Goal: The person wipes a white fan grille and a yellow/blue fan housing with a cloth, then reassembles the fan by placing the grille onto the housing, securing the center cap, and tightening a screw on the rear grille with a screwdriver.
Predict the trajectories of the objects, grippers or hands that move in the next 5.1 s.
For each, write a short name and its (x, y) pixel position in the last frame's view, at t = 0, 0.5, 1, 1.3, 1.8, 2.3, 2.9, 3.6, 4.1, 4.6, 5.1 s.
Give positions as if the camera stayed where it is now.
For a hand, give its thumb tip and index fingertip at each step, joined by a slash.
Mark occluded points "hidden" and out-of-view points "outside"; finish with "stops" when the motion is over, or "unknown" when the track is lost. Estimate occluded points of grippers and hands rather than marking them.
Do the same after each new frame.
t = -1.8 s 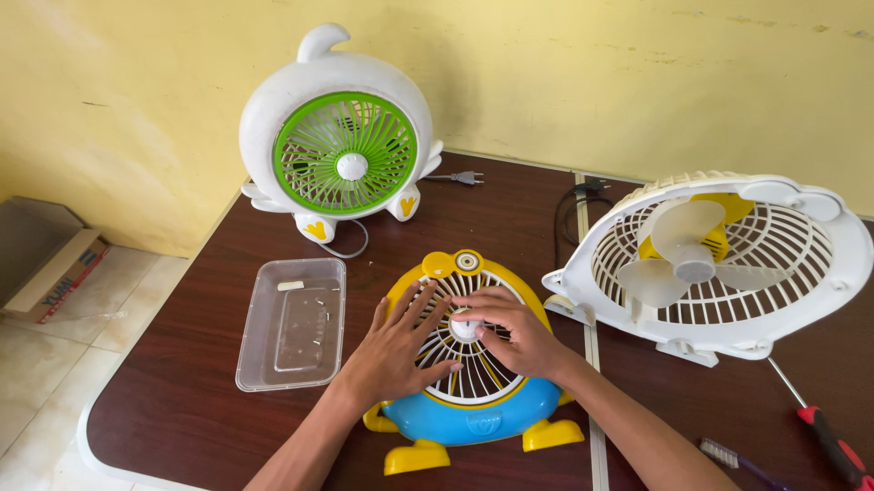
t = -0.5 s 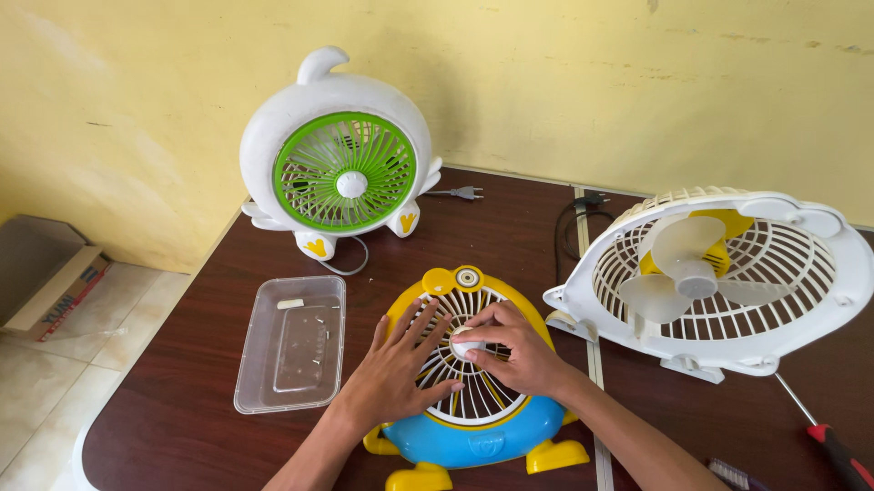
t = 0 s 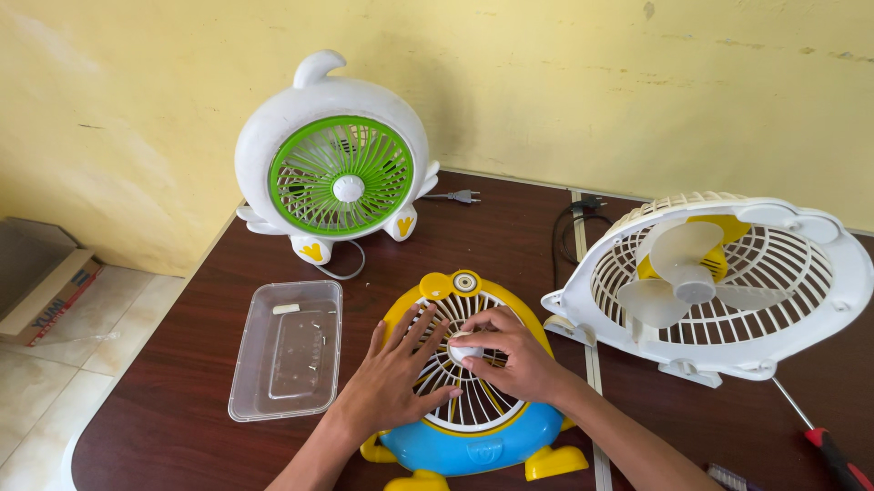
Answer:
right hand: (469, 365)/(455, 345) (467, 361)/(450, 342) (468, 366)/(460, 344) (466, 364)/(460, 346) (469, 363)/(467, 354) (465, 365)/(453, 351) (468, 365)/(453, 349) (460, 370)/(460, 341) (461, 366)/(458, 338) (460, 368)/(461, 338) (462, 359)/(461, 329)

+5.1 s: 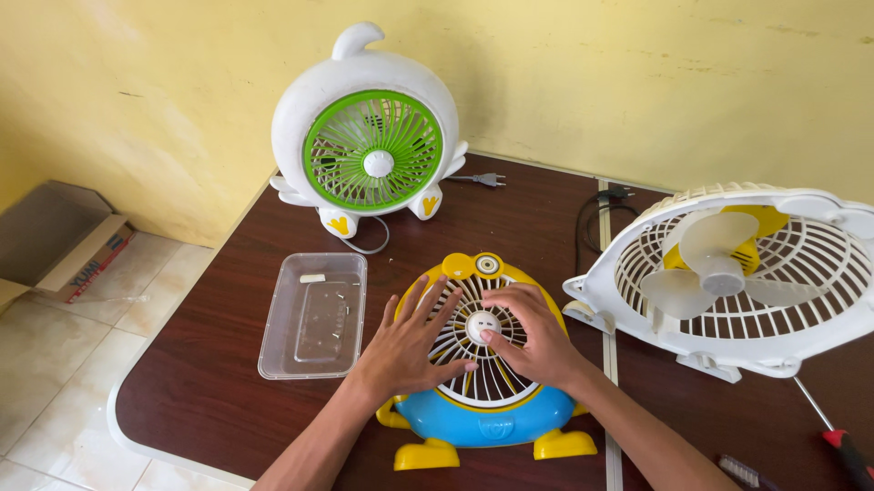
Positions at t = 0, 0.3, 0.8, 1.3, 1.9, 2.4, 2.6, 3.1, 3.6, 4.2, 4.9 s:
yellow and blue fan housing with white grille: (485, 364) (486, 371) (475, 370) (475, 369) (466, 371) (467, 372) (476, 374) (472, 359) (516, 329) (634, 311) (769, 301)
round white center cap: (483, 327) (483, 332) (481, 335) (482, 332) (473, 334) (474, 337) (482, 341) (475, 344) (521, 345) (633, 339) (749, 328)
left hand: (473, 372)/(456, 290) (468, 356)/(447, 283) (423, 323)/(391, 279) (415, 325)/(396, 301) (411, 323)/(395, 294) (411, 314)/(385, 315) (411, 311)/(391, 293) (393, 297)/(372, 264) (437, 286)/(414, 241) (571, 263)/(559, 201) (718, 244)/(723, 184)
right hand: (481, 333)/(481, 304) (510, 334)/(518, 291) (522, 371)/(543, 309) (521, 374)/(543, 316) (524, 387)/(528, 316) (532, 374)/(532, 322) (534, 360)/(555, 315) (541, 349)/(601, 291) (600, 328)/(647, 273) (735, 328)/(787, 283) outside

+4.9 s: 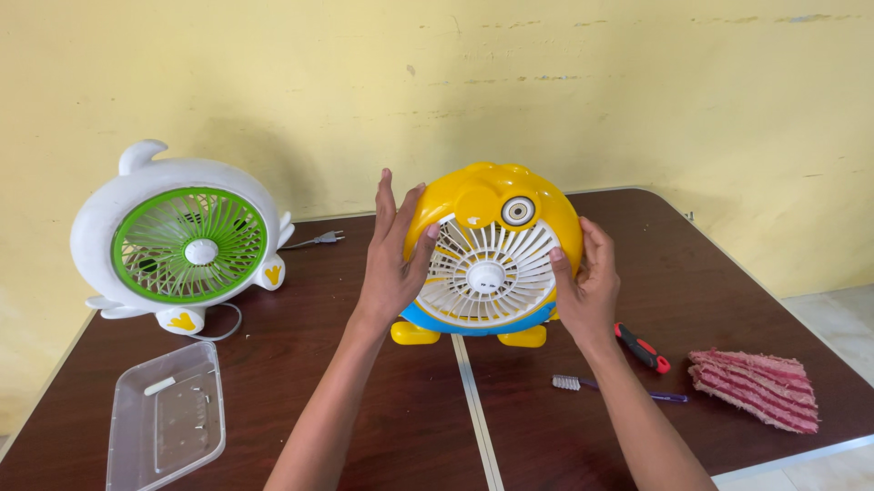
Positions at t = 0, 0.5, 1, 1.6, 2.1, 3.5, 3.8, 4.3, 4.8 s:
yellow and blue fan housing with white grille: (488, 254) (502, 243) (504, 245) (509, 249) (507, 250) (500, 251) stops
round white center cap: (485, 276) (501, 265) (503, 267) (508, 269) (507, 272) (502, 271) stops
left hand: (434, 227)/(421, 189) (449, 216)/(441, 182) (455, 216)/(450, 183) (463, 222)/(456, 190) (461, 225)/(449, 196) (442, 246)/(423, 203) (439, 243)/(428, 205) (440, 239)/(428, 205) (449, 267)/(429, 213)
right hand: (556, 250)/(580, 219) (569, 239)/(594, 215) (572, 242)/(596, 219) (572, 244)/(594, 221) (572, 246)/(592, 223) (568, 243)/(587, 219) (565, 246)/(582, 222) (569, 248)/(577, 229) (562, 286)/(563, 261)

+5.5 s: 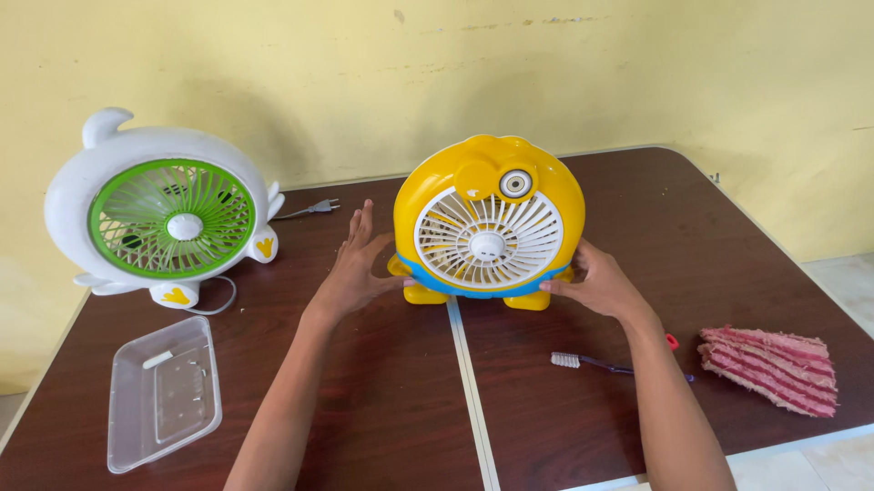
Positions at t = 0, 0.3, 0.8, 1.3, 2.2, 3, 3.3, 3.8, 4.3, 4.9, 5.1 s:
white rear fan body with blades: (445, 136) (445, 136) (445, 136) (445, 136) (445, 136) (473, 113) (505, 112) (514, 118) hidden hidden hidden
left hand: (410, 288)/(398, 238) (401, 279)/(396, 260) (415, 310)/(396, 247) (416, 304)/(407, 260) (394, 244)/(395, 203) (456, 172)/(446, 130) (514, 181)/(484, 129) (510, 184)/(497, 133) (445, 233)/(415, 158) (434, 240)/(401, 167) (452, 233)/(420, 137)
right hand: (544, 287)/(549, 241) (543, 286)/(544, 252) (536, 303)/(547, 248) (535, 298)/(539, 258) (575, 243)/(582, 206) (557, 185)/(569, 153) (555, 181)/(556, 160) (553, 207)/(559, 175) (562, 252)/(574, 207) (552, 278)/(568, 236) (559, 269)/(576, 230)

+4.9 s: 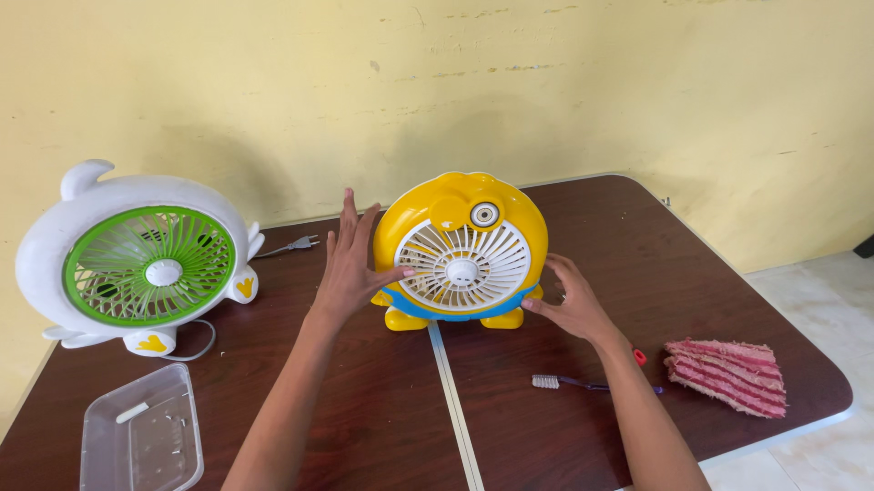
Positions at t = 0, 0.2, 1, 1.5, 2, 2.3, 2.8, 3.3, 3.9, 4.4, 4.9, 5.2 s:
yellow and blue fan housing with white grille: (460, 251) (459, 253) (454, 259) (440, 280) (418, 367) (410, 400) (401, 409) (397, 397) hidden hidden hidden hidden
white rear fan body with blades: hidden hidden hidden (446, 229) (402, 298) (397, 315) (395, 321) (389, 318) (393, 317) (393, 315) stops
left hand: (414, 272)/(378, 205) (431, 265)/(396, 178) (479, 249)/(461, 179) (446, 304)/(435, 234) (397, 377)/(399, 352) (391, 388)/(406, 382) (402, 417)/(412, 374) (449, 354)/(433, 292) (446, 356)/(450, 288) (461, 353)/(468, 279) (459, 350)/(462, 289) (458, 344)/(462, 290)
right hand: (526, 300)/(538, 259) (532, 291)/(544, 254) (514, 292)/(525, 257) (495, 312)/(509, 274) (481, 328)/(484, 307) (481, 330)/(481, 318) (501, 314)/(494, 287) (527, 296)/(518, 277) (531, 296)/(522, 293) (530, 295)/(523, 291) (525, 297)/(523, 278) (533, 294)/(524, 285)

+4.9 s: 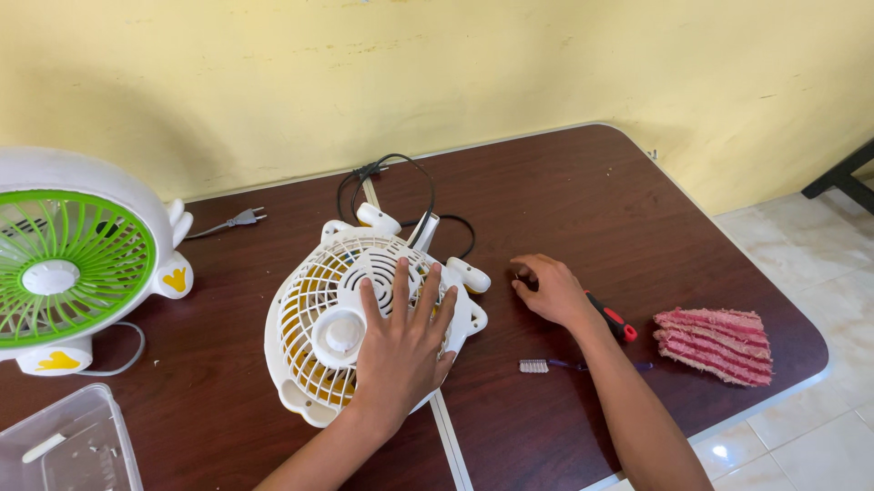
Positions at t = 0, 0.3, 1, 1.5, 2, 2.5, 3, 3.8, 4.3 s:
red and black screwdriver: (601, 310) (601, 310) (601, 310) (601, 310) (601, 310) (601, 310) (601, 310) (601, 310) (600, 281)
small metal screw: (516, 274) (516, 276) (471, 317) (470, 317) (472, 318) (473, 315) (470, 318) hidden hidden
right hand: (517, 283)/(515, 261) (525, 279)/(516, 269) (479, 324)/(475, 311) (477, 327)/(473, 317) (478, 328)/(473, 314) (479, 324)/(472, 311) (474, 327)/(469, 316) (581, 297)/(598, 238) (607, 293)/(622, 266)

